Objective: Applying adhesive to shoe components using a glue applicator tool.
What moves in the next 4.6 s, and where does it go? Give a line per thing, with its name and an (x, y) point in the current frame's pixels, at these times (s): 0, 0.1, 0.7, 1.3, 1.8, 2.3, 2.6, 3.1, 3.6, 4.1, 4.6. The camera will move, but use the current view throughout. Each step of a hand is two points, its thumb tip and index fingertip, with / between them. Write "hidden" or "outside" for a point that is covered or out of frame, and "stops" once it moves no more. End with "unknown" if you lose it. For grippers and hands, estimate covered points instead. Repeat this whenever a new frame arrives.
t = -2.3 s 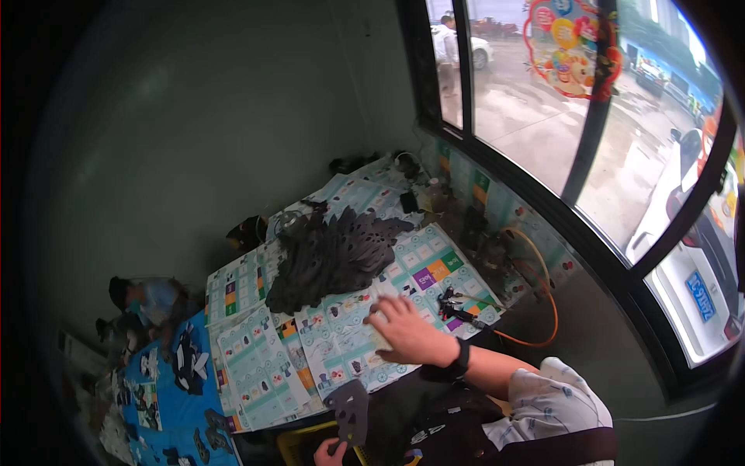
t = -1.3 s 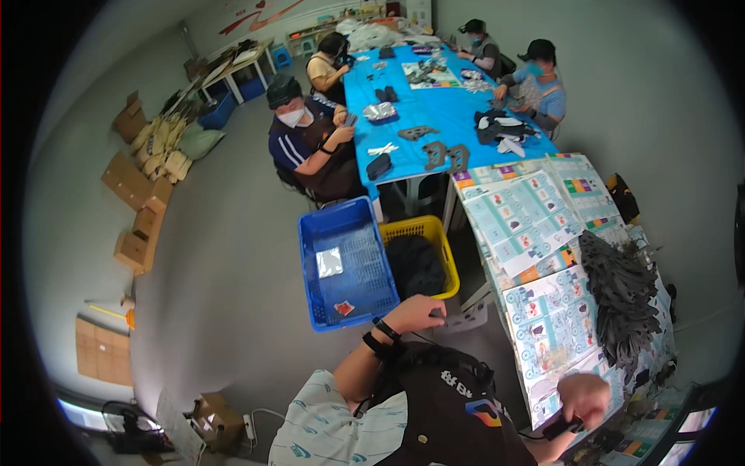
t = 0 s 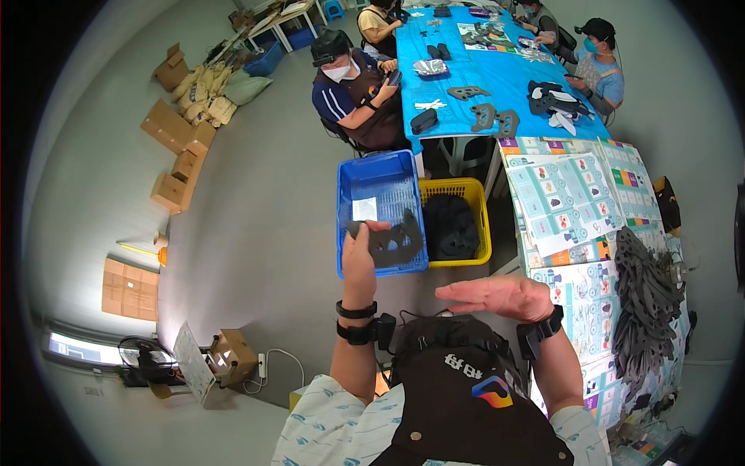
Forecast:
gray shoe upper piece with cutouts: (392, 245) (410, 254) (437, 248) (467, 266) (473, 273) (481, 281) (472, 286) (463, 290) (456, 293) (424, 290) (400, 292)
left hand: (360, 224)/(378, 226) (377, 229)/(395, 232) (398, 227)/(419, 231) (450, 233)/(458, 241) (469, 260)/(483, 236) (489, 260)/(493, 201) (431, 264)/(431, 258) (482, 261)/(470, 265) (480, 279)/(463, 278) (438, 275)/(424, 275) (400, 290)/(396, 291)
right hand: (536, 285)/(450, 288) (537, 282)/(458, 289) (562, 249)/(481, 278) (577, 254)/(580, 218) (550, 274)/(551, 239) (505, 270)/(498, 232) (560, 299)/(569, 282) (535, 332)/(545, 318) (527, 338)/(536, 332) (525, 339)/(533, 335) (491, 383)/(491, 380)

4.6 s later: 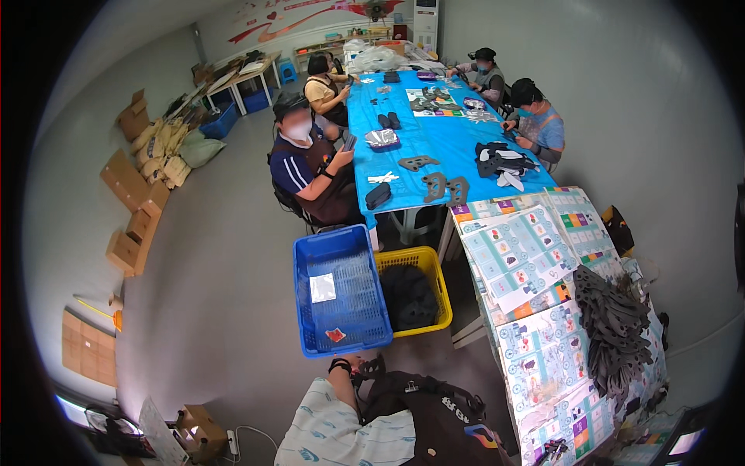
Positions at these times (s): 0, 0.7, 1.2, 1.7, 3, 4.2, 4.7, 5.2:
gray shoe upper piece with cutouts: (370, 368) (388, 332) (386, 338) (401, 333) (409, 333) (431, 324) (476, 355) (514, 372)
left hand: (370, 366)/(365, 367) (380, 327)/(375, 328) (379, 330)/(374, 335) (391, 325)/(388, 326) (398, 325)/(395, 327) (416, 317)/(415, 316) (457, 334)/(460, 336) (494, 357)/(491, 354)
right hand: (479, 433)/(479, 430) (531, 371)/(532, 367) (495, 370)/(494, 362) (485, 383)/(485, 365) (468, 360)/(479, 314) (474, 357)/(486, 321) (491, 367)/(499, 354) (531, 381)/(538, 381)

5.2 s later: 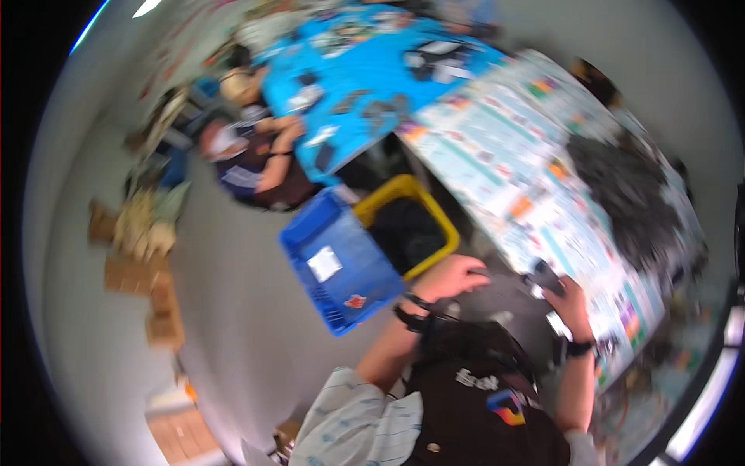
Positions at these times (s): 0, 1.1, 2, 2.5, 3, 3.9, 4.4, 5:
gray shoe upper piece with cutouts: (518, 288) (560, 280) stops
black glue spray gun with hoses: (607, 347) (602, 336) (568, 294) (564, 295) (564, 295) (571, 295) (576, 296) (588, 291)
left hand: (486, 281)/(483, 277) (536, 274)/(526, 272) (535, 282)/(529, 276) stops
right hand: (543, 291)/(551, 286) (588, 350)/(605, 340) (567, 308)/(564, 302) (561, 308)/(563, 298) (560, 308)/(560, 299) (566, 309)/(566, 305) (569, 310)/(570, 303) (580, 304)/(578, 300)

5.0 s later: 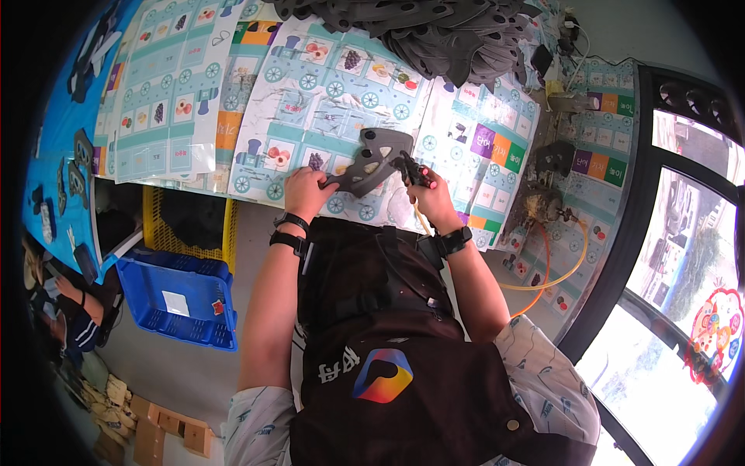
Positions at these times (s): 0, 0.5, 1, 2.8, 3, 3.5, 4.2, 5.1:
gray shoe upper piece with cutouts: (375, 161) (375, 160) (374, 160) (375, 160) (375, 159) (379, 161) (355, 157) (214, 129)
black glue spray gun with hoses: (413, 171) (420, 162) (409, 158) (388, 180) (389, 182) (386, 184) (402, 175) (454, 210)
left hand: (335, 186)/(322, 186) (335, 187)/(322, 186) (335, 186)/(323, 186) (336, 184)/(323, 184) (335, 186)/(324, 184) (339, 187)/(328, 184) (317, 179)/(304, 175) (180, 180)/(186, 188)
right hand: (411, 187)/(408, 181) (415, 181)/(414, 173) (406, 175)/(404, 170) (391, 198)/(388, 188) (393, 201)/(389, 193) (387, 201)/(382, 185) (398, 186)/(406, 172) (490, 342)/(481, 323)

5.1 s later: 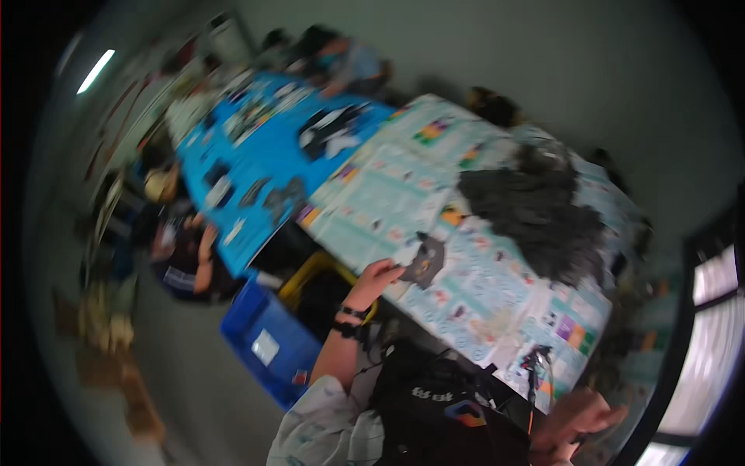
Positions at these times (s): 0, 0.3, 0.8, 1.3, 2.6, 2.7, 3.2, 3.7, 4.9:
gray shoe upper piece with cutouts: (425, 261) (318, 278) (270, 263) hidden hidden hidden (249, 267) (309, 214) (321, 225)
left hand: (396, 274)/(393, 281) (319, 291)/(318, 301) (276, 279)/(278, 281) (570, 232)/(579, 227) (366, 203)/(376, 189) (291, 242)/(292, 229) (255, 288)/(257, 290) (303, 237)/(303, 239) (312, 250)/(313, 253)
right hand: (540, 402)/(536, 399) (473, 330)/(482, 333) (413, 314)/(417, 315) (441, 353)/(408, 342) (409, 315)/(411, 324) (427, 344)/(395, 362) (362, 311)/(374, 331) (383, 332)/(361, 349) (426, 302)/(429, 305)

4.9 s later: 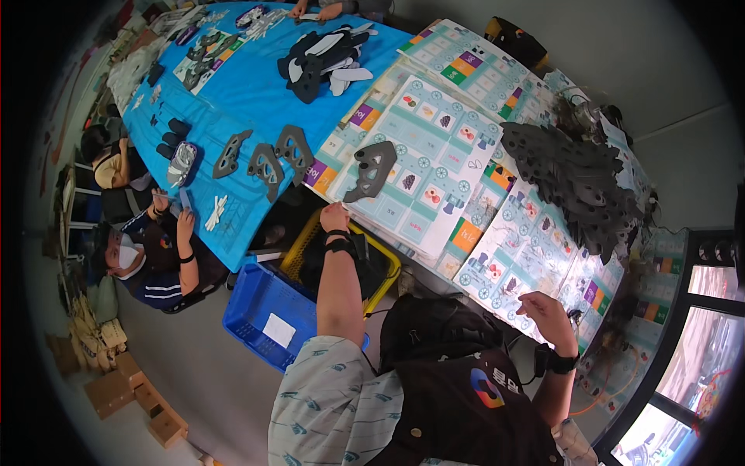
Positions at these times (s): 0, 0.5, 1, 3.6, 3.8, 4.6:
left hand: (330, 201)/(331, 206) (360, 332)/(362, 334) (374, 376)/(376, 373) (374, 423)/(373, 415) (386, 400)/(388, 401) (520, 356)/(521, 340)
right hand: (524, 303)/(521, 301) (515, 300)/(513, 296) (508, 320)/(504, 310) (581, 273)/(574, 270) (599, 240)/(596, 237) (522, 367)/(525, 355)

